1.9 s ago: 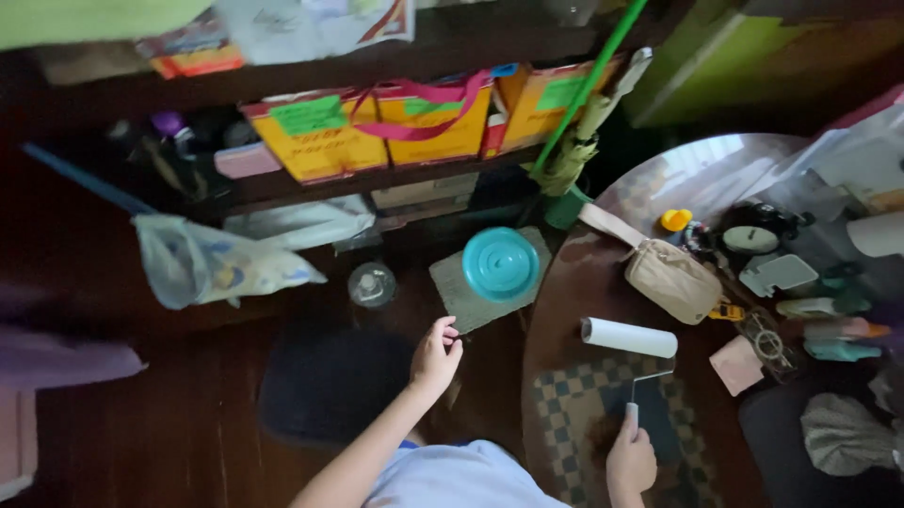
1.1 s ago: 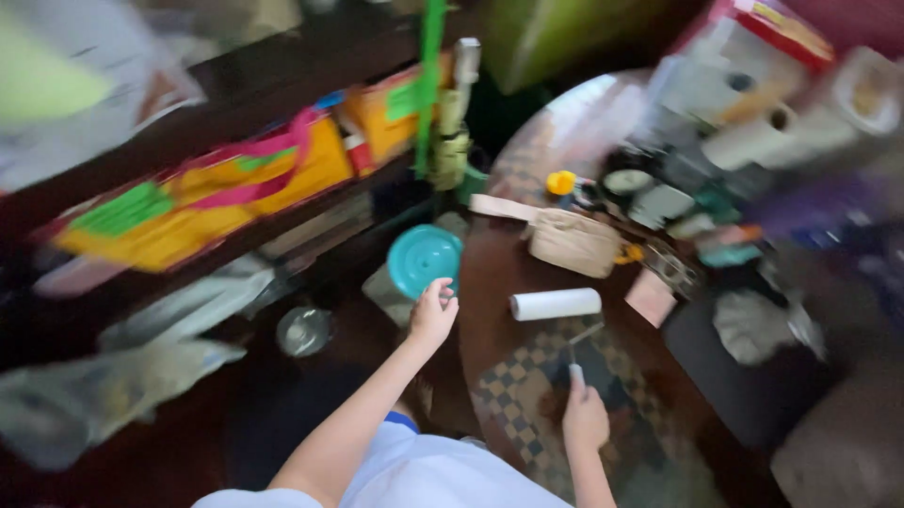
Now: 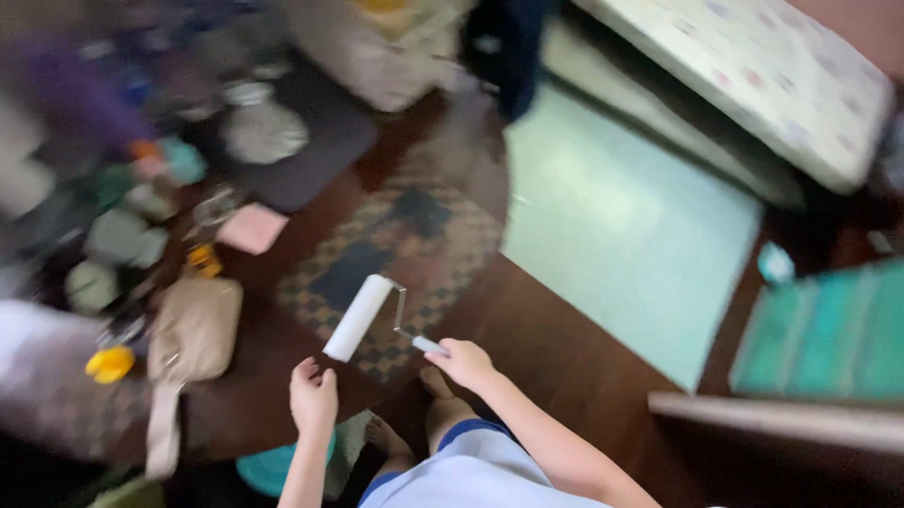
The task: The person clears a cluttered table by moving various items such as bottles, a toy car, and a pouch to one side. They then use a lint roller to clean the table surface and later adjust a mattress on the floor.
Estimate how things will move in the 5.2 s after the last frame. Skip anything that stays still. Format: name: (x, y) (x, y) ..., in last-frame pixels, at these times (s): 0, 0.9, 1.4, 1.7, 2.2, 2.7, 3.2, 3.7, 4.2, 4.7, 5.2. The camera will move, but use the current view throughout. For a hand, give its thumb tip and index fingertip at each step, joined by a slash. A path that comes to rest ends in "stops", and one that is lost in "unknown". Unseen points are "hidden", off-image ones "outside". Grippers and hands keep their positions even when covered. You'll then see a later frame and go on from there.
white lint roller: (381, 322) (307, 274) (289, 248) (289, 248) hidden hidden hidden hidden hidden hidden hidden
grey mattress with white strap: (664, 124) (664, 124) (664, 124) (664, 124) (664, 124) (664, 124) (664, 124) (664, 124) (664, 124) (633, 112) (637, 109)
left hand: (327, 371)/(312, 361) (382, 345)/(352, 332) (512, 314)/(490, 287) (576, 260)/(560, 236) (648, 173)/(639, 165) (687, 105)/(676, 103) (677, 80)/(669, 81) (636, 114)/(627, 115) (606, 138)/(605, 141) (621, 128)/(618, 133) (639, 102)/(635, 107)
right hand: (427, 354)/(444, 363) (414, 369)/(398, 352) (548, 356)/(547, 345) (626, 305)/(625, 307) (714, 220)/(707, 233) (749, 155)/(740, 169) (743, 103)/(735, 118) (702, 136)/(698, 150) (668, 150)/(662, 161) (680, 129)/(676, 141) (672, 135)/(668, 145)

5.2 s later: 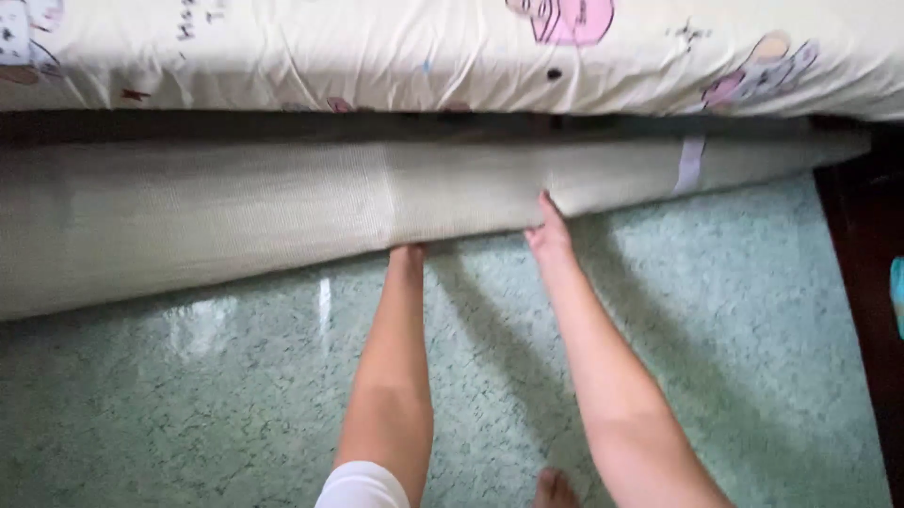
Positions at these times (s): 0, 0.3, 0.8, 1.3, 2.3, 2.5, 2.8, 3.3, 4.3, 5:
grey mattress with white strap: (395, 190) (383, 207) (390, 216) (403, 203) (393, 212) (373, 206) (360, 174) (377, 134) (193, 159) (193, 159)
left hand: (379, 203)/(382, 202) (318, 224)/(325, 220) (429, 204)/(423, 207) (460, 246)/(454, 248) (337, 278)/(282, 293) (332, 265)/(269, 276) (322, 208)/(261, 213) (315, 174)/(262, 156) outside/(325, 171) unknown
right hand: (541, 182)/(544, 192) (534, 217)/(536, 220) (524, 239)/(526, 242) (529, 223)/(531, 225) (460, 291)/(509, 261) (459, 272)/(499, 241) (455, 229)/(488, 188) (459, 187)/(484, 136) outside unknown

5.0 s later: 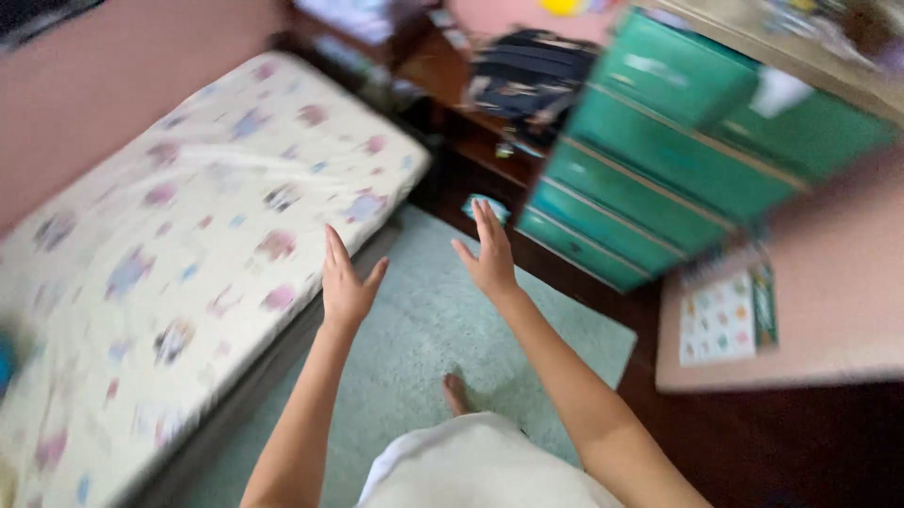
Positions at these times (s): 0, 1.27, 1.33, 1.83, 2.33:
left hand: (387, 259)/(328, 224) outside outside outside outside/(888, 266)
right hand: (453, 240)/(472, 200) outside outside outside outside

